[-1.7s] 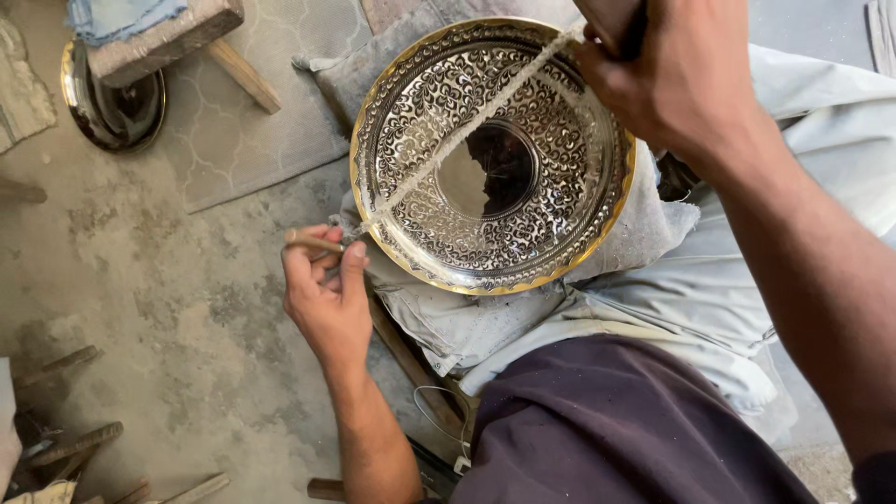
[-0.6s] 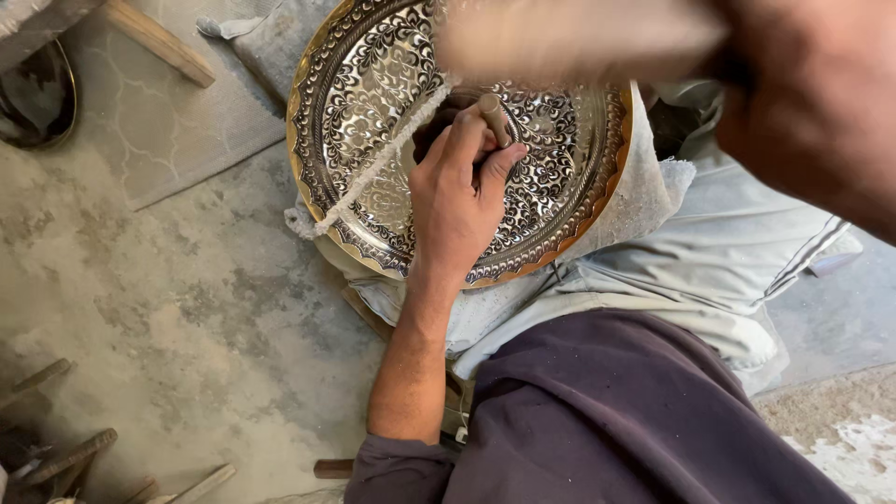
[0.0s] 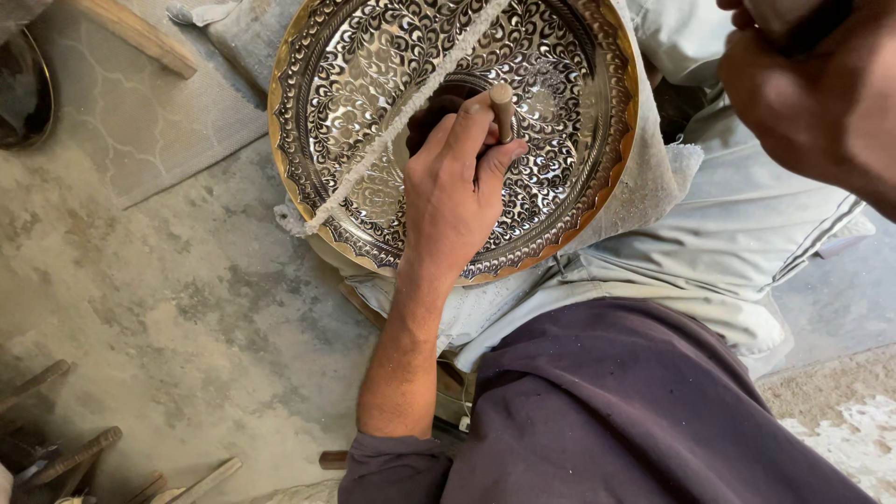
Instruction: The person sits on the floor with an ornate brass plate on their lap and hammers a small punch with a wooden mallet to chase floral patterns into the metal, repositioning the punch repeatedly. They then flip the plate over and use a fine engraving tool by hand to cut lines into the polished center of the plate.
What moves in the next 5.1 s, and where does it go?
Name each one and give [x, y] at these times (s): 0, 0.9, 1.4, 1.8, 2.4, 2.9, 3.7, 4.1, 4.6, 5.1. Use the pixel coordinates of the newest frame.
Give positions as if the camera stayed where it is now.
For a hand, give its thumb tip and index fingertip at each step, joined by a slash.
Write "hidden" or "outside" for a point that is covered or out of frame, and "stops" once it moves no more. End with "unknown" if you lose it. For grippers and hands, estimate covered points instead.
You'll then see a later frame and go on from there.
ornate engraved brass plate: [452, 123] [452, 123] [452, 123] [452, 123] [452, 123] [452, 123] [452, 123] [490, 96] outside [614, 156]
slim pointed engraving tool: [503, 115] [529, 126] [381, 191] [285, 233] [214, 182] [208, 137] outside [306, 109] [275, 181] [577, 340]
flat wooden mallet: [791, 20] [803, 72] [673, 140] [722, 86] outside [462, 101] [853, 264] [798, 275] hidden hidden
white rope: [409, 109] [409, 109] [409, 109] [451, 75] [409, 45] outside outside outside stops
left hand: [526, 144]/[505, 103] [533, 158]/[528, 102] [522, 164]/[520, 124] [319, 244]/[287, 221] [246, 146]/[222, 134] [201, 96]/[187, 85] outside [320, 19]/[310, 52] [212, 60]/[210, 38] [591, 289]/[580, 271]
right hand: [761, 38]/outside [777, 118]/[760, 69] [776, 163]/[772, 118] [602, 113]/[628, 75] outside [335, 69]/outside [785, 133]/[775, 156] [775, 194]/[796, 195] outside outside

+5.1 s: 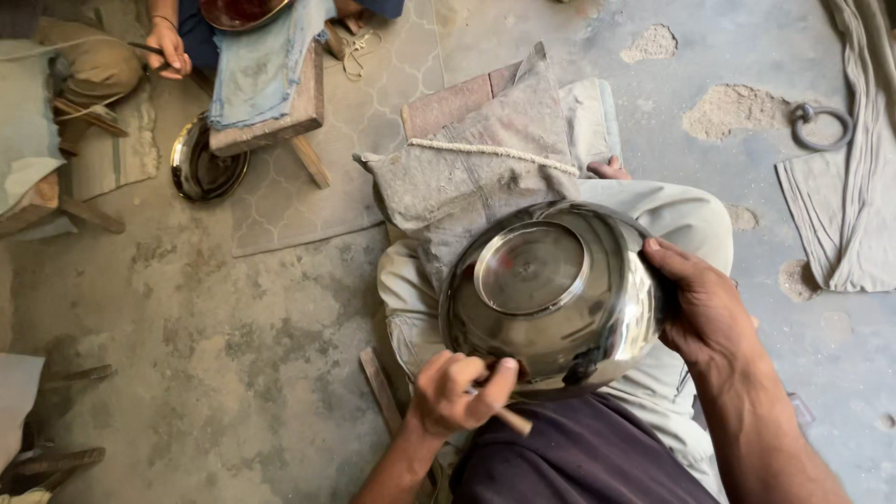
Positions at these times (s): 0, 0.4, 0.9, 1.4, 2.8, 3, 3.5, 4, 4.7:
ornate engraved brass plate: [552, 297] [647, 307] [708, 276] [774, 242] [541, 236] [534, 246] [606, 283] [554, 294] [514, 336]
slim pointed engraving tool: [504, 413] [486, 394] [542, 353] [499, 355] [431, 269] [421, 283] [455, 338] [497, 407] hidden
left hand: [523, 381]/[511, 357] [503, 352]/[465, 331] [560, 354]/[551, 325] [495, 328]/[502, 312] [446, 256]/[444, 252] [450, 279]/[442, 271] [553, 389]/[525, 381] [534, 388]/[502, 389] [509, 430]/[481, 414]
right hand: [649, 233]/[622, 224] [778, 272]/[743, 257] unknown

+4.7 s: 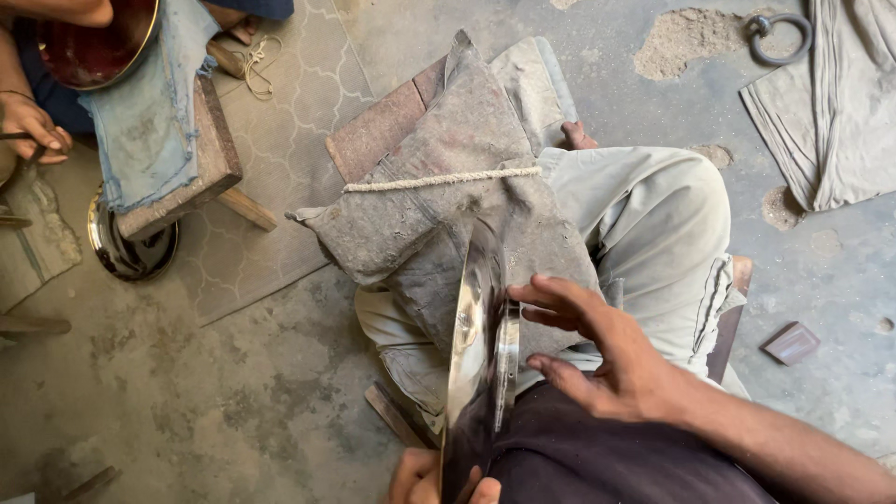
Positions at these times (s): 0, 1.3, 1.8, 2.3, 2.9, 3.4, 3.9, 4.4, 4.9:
ornate engraved brass plate: [479, 364] [530, 425] [528, 388] [571, 408] outside outside hidden hidden outside
slim pointed engraving tool: hidden [491, 383] [498, 322] [462, 286] [777, 424] [772, 422] outside outside outside
left hand: [491, 481]/[462, 463] [494, 398]/[497, 377] [505, 351]/[500, 332] [503, 323]/[492, 318] [493, 380]/[479, 412] unknown
right hand: [546, 365]/[552, 285] [631, 444]/[577, 393] [657, 453]/[579, 354] [539, 297]/[511, 243] [722, 352]/[743, 346] [700, 428]/[700, 402] [757, 497]/[763, 488] [786, 486]/[856, 460] [773, 454]/outside

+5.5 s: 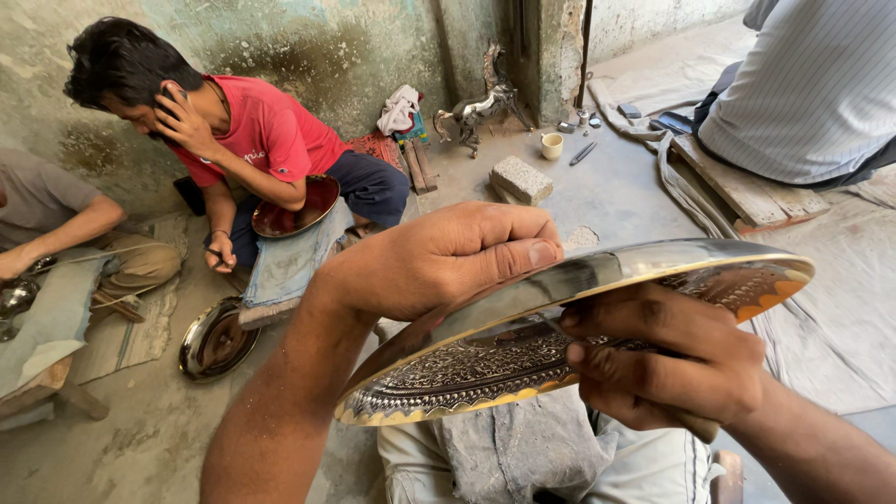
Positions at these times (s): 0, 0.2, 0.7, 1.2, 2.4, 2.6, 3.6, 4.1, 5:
ornate engraved brass plate: [574, 329] [566, 327] [504, 393] [513, 395] [542, 416] [547, 417] [565, 417] stops
slim pointed engraving tool: [679, 413] [699, 451] [616, 369] [629, 375] [564, 391] [571, 390] [588, 390] [590, 393] [600, 414]
left hand: [550, 255]/[542, 282] [534, 252]/[532, 268] [484, 324]/[503, 319] [443, 410]/[421, 401] [449, 457]/[448, 458] [454, 458]/[453, 462] [470, 457]/[467, 457] stops
right hand: [577, 363]/[587, 353] [585, 391]/[595, 368] [587, 334]/[598, 341] [603, 337]/[602, 331] [544, 387]/[548, 381] [551, 390]/[549, 380] [570, 387]/[567, 383] [572, 390]/[568, 387] [577, 412]/[580, 405]

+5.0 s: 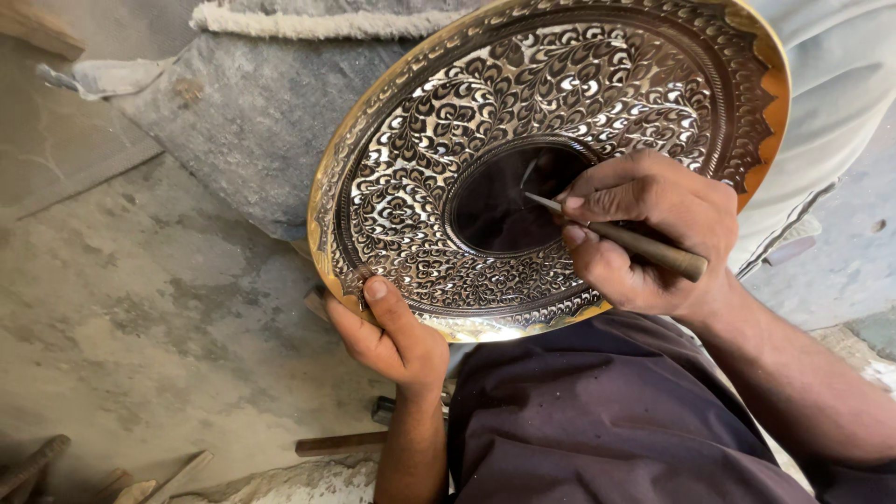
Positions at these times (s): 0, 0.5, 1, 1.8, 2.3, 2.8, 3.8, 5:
ornate engraved brass plate: [543, 171] [545, 169] [543, 170] [551, 168] [554, 169] [561, 169] [566, 170] [535, 154]
slim pointed engraving tool: [623, 237] [623, 201] [625, 209] [621, 236] [628, 237] [631, 240] [625, 269] [779, 187]
left hand: [371, 285]/[362, 262] [373, 283]/[361, 261] [375, 282]/[361, 257] [377, 281]/[366, 258] [380, 280]/[357, 253] [384, 279]/[369, 256] [387, 280]/[383, 267] [342, 236]/[329, 217]
right hand: [572, 219]/[581, 207] [568, 184]/[583, 169] [578, 190]/[581, 179] [579, 217]/[587, 210] [586, 217]/[588, 214] [590, 218]/[591, 216] [588, 248]/[580, 250] [697, 118]/[729, 112]

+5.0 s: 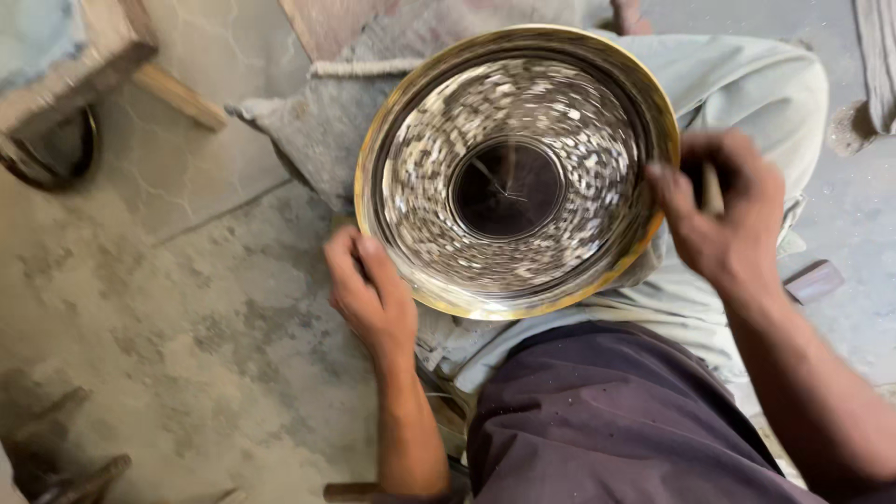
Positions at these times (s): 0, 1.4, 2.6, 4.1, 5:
ornate engraved brass plate: [515, 174] [530, 165] [532, 174] [538, 173] [546, 166]
slim pointed engraving tool: [711, 189] [590, 206] [592, 217] [601, 156] [607, 187]
left hand: [372, 239]/[365, 228] [395, 265]/[411, 247] [393, 277]/[412, 256] [401, 281]/[421, 266] [413, 274]/[425, 262]
right hand: [635, 142]/[661, 137] [542, 194]/[548, 180] [555, 211]/[563, 198] [573, 154]/[569, 141] [576, 178]/[568, 170]

